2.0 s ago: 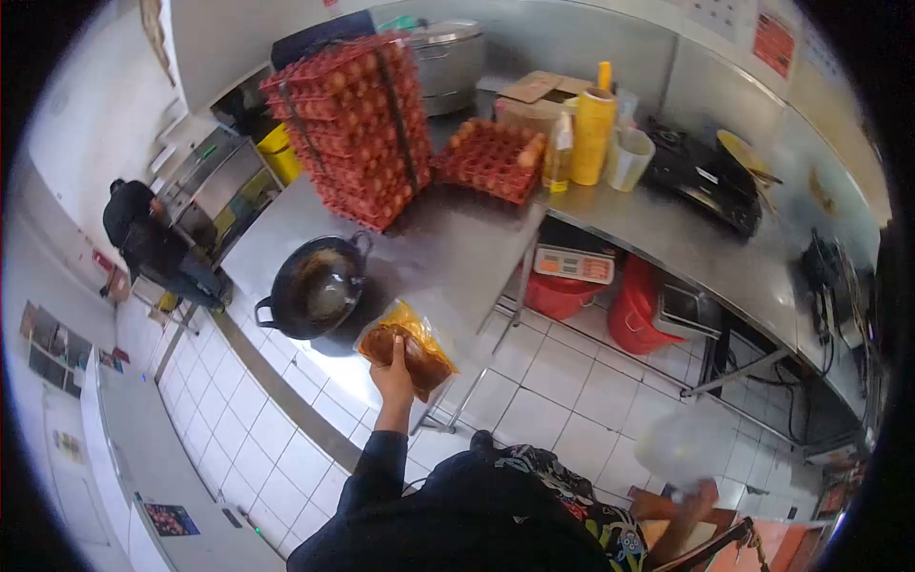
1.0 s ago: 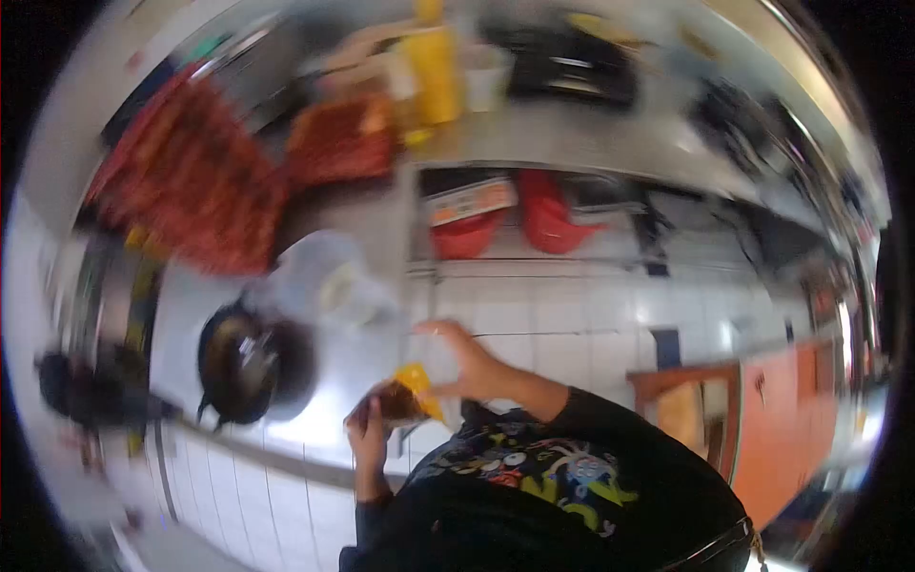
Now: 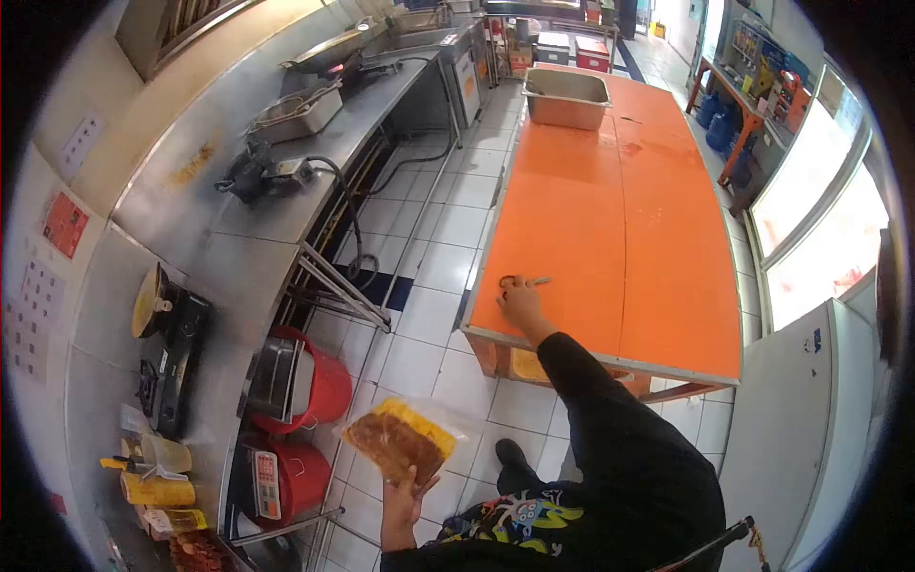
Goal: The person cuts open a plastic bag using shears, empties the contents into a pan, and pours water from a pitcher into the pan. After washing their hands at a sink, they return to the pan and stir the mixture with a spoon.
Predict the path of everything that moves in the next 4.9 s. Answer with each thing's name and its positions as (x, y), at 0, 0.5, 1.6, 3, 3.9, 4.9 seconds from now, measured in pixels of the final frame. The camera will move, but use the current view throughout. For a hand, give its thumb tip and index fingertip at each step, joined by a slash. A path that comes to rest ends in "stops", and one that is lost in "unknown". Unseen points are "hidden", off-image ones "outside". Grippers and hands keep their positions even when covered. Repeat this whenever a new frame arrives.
plastic bag of brown paste: (402, 440) (325, 472) outside hidden hidden hidden
black-handled scissors: (520, 283) (534, 309) outside hidden hidden hidden
left hand: (418, 469)/(403, 451) (354, 494)/(336, 485) outside outside outside outside
right hand: (504, 293)/(509, 278) (549, 300)/(547, 304) (336, 566)/(340, 552) outside outside unknown

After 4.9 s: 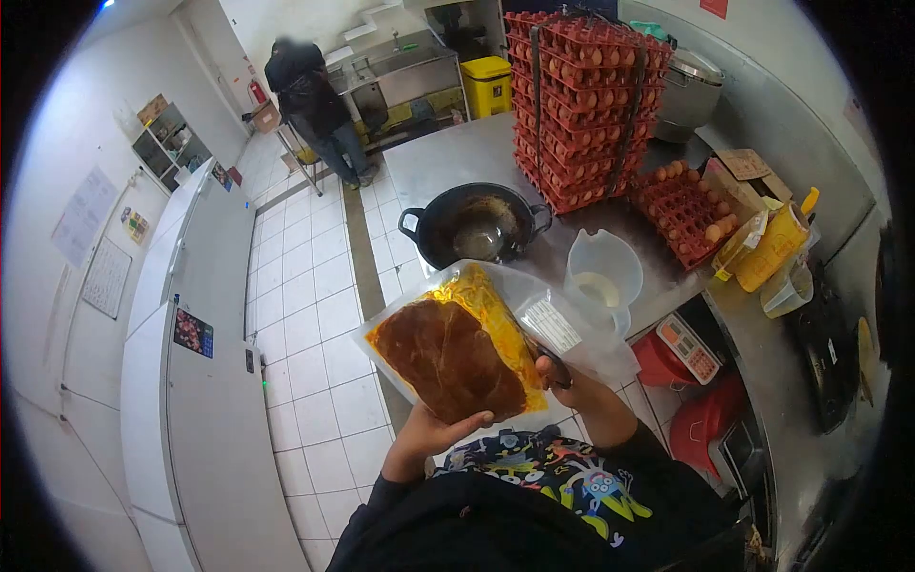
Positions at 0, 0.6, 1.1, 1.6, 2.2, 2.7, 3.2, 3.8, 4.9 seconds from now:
plastic bag of brown paste: (460, 350) (465, 359) (438, 356) (367, 364) (409, 357) (469, 343) (484, 280) (440, 216) (451, 205)
black-handled scissors: (543, 356) (536, 332) (502, 336) (512, 337) (521, 334) stops
left hand: (487, 417)/(480, 382) (490, 423)/(489, 391) (463, 407)/(460, 380) (387, 386)/(399, 386) (445, 377)/(434, 357) (477, 355)/(448, 340) (473, 305)/(470, 299) (434, 222)/(428, 214) (430, 186)/(432, 185)
right hand: (539, 361)/(519, 341) (544, 337)/(525, 349) (507, 341)/(504, 357) (516, 351)/(535, 334) (462, 355)/(448, 346) (496, 318)/(488, 306) (479, 308)/(485, 300) (466, 206)/(479, 196) (473, 184)/(475, 183)

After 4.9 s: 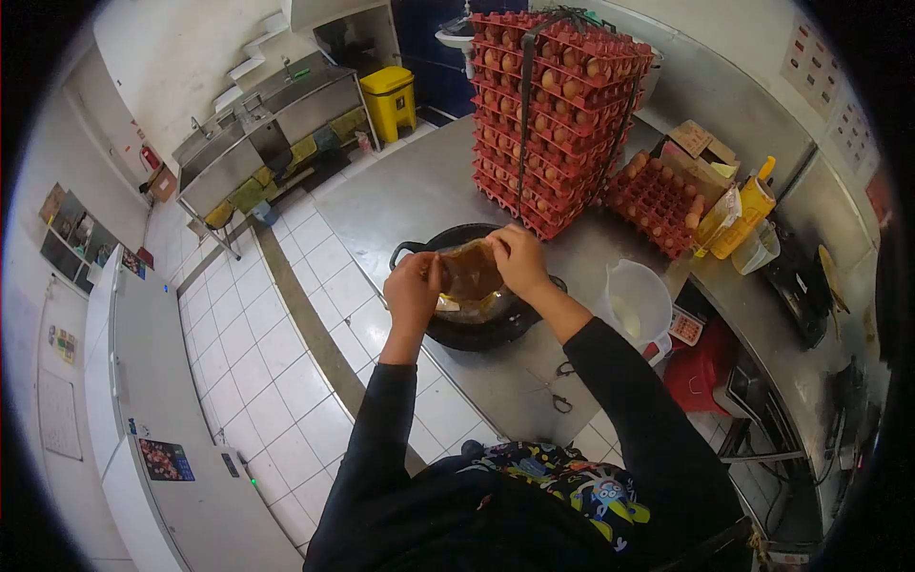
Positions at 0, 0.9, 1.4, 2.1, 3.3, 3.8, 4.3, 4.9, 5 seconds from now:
plastic bag of brown paste: (469, 277) (459, 269) (466, 259) (471, 261) (483, 250) (471, 275) (461, 247) (465, 151) (440, 127)
left hand: (436, 259)/(436, 256) (447, 256)/(441, 255) (456, 242)/(456, 238) (463, 244)/(463, 242) (484, 217)/(483, 211) (481, 244)/(486, 240) (454, 237)/(458, 222) (445, 138)/(440, 135) (418, 112)/(416, 119)
right hand: (490, 245)/(490, 242) (483, 241)/(482, 234) (486, 239)/(483, 237) (483, 243)/(483, 239) (511, 206)/(508, 193) (502, 234)/(497, 222) (510, 233)/(510, 230) (575, 226)/(591, 203) (650, 257)/(668, 246)

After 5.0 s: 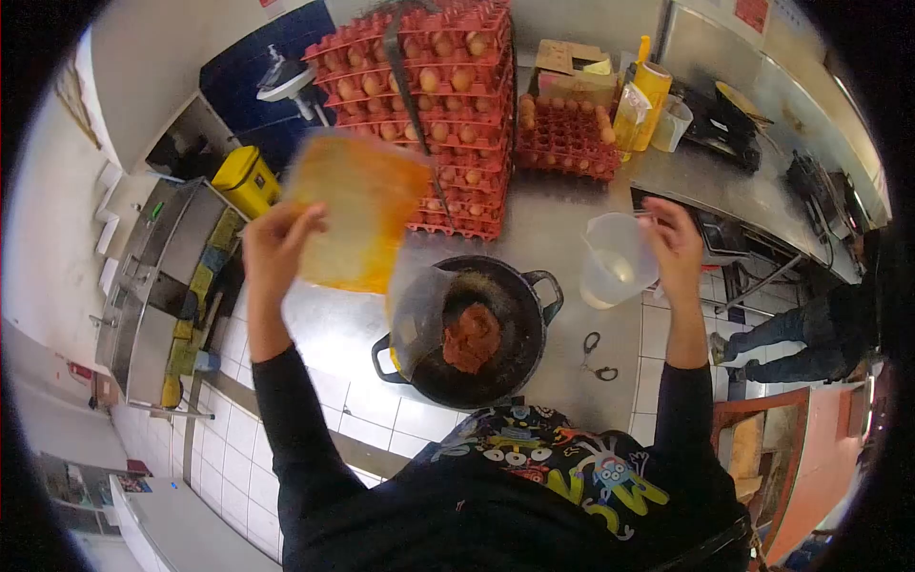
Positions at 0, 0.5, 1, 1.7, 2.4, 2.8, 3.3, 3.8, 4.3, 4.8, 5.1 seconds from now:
plastic bag of brown paste: (355, 212) (327, 319) (346, 320) (346, 320) (346, 320) (346, 320) (346, 320) (346, 320) (346, 320) hidden hidden
clear plastic pitcher: (619, 259) (620, 261) (588, 289) (566, 312) (561, 321) (556, 329) (593, 303) (599, 242) (535, 261) hidden hidden
left hand: (318, 209)/(318, 216) (306, 329)/(312, 325) (344, 337)/(352, 356) (377, 349)/(378, 350) (380, 362)/(381, 362) (383, 373)/(384, 371) (391, 397)/(386, 387) (417, 557)/(406, 556) (353, 563)/(352, 566) (214, 461)/(211, 462) (223, 490)/(227, 497)
right hand: (644, 222)/(651, 200) (654, 280)/(653, 292) (643, 290)/(662, 302) (611, 306)/(627, 304) (597, 314)/(610, 308) (589, 322)/(611, 326) (643, 293)/(651, 303) (630, 258)/(626, 262) (588, 276)/(609, 269) (194, 234)/(203, 227) (136, 295)/(137, 290)

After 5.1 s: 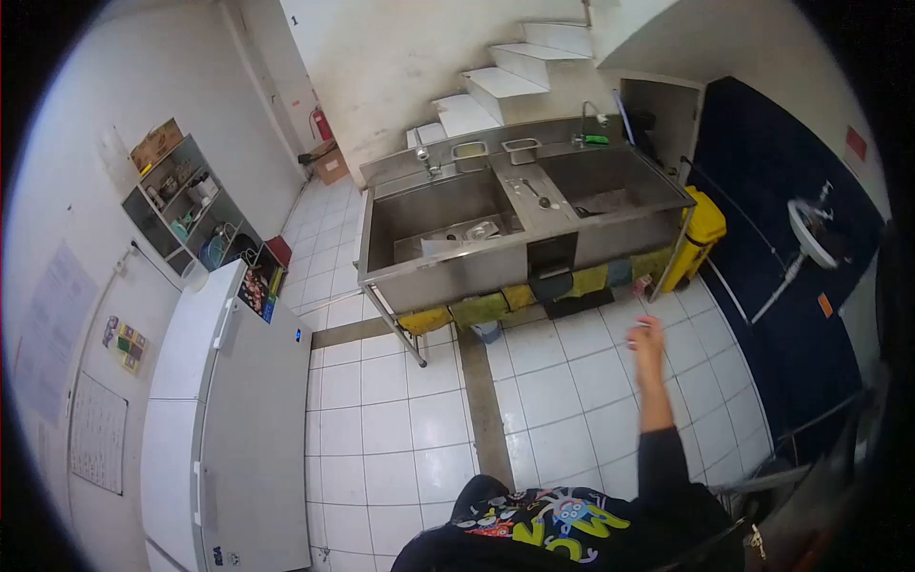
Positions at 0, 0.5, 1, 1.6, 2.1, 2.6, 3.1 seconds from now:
black long-handled spoon: (536, 193) (536, 193) (506, 196) (424, 182) (448, 189) stops
left hand: (404, 555)/(394, 554) (377, 405)/(369, 408) (430, 220)/(420, 211) (421, 172)/(420, 178) (431, 179)/(433, 181) (429, 179)/(429, 181) (429, 174)/(435, 176)
right hand: (637, 330)/(641, 320) (520, 209)/(530, 206) (504, 202)/(506, 199) (433, 161)/(438, 163) (431, 172)/(429, 171) (429, 184)/(424, 181) (439, 171)/(441, 168)

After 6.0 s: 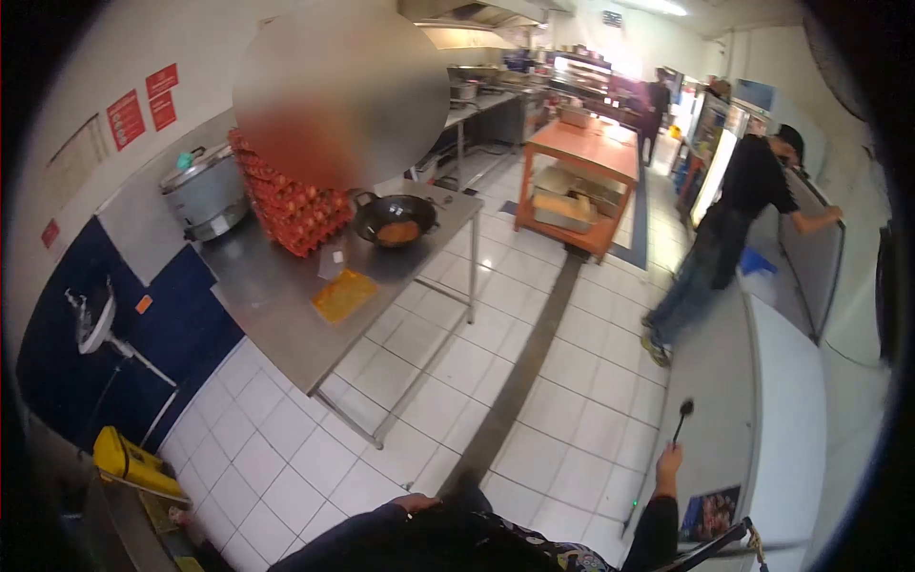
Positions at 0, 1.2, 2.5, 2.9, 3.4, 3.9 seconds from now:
black long-handled spoon: (681, 425) (397, 205) (403, 222) (395, 231) (402, 226) (406, 223)
left hand: (434, 511)/(432, 507) (424, 229)/(400, 241) (415, 243)/(389, 253) stops
right hand: (663, 452)/(663, 450) (410, 199)/(399, 202) (414, 217)/(401, 221) (409, 226)/(396, 229) (413, 221)/(397, 224) (416, 218)/(401, 222)

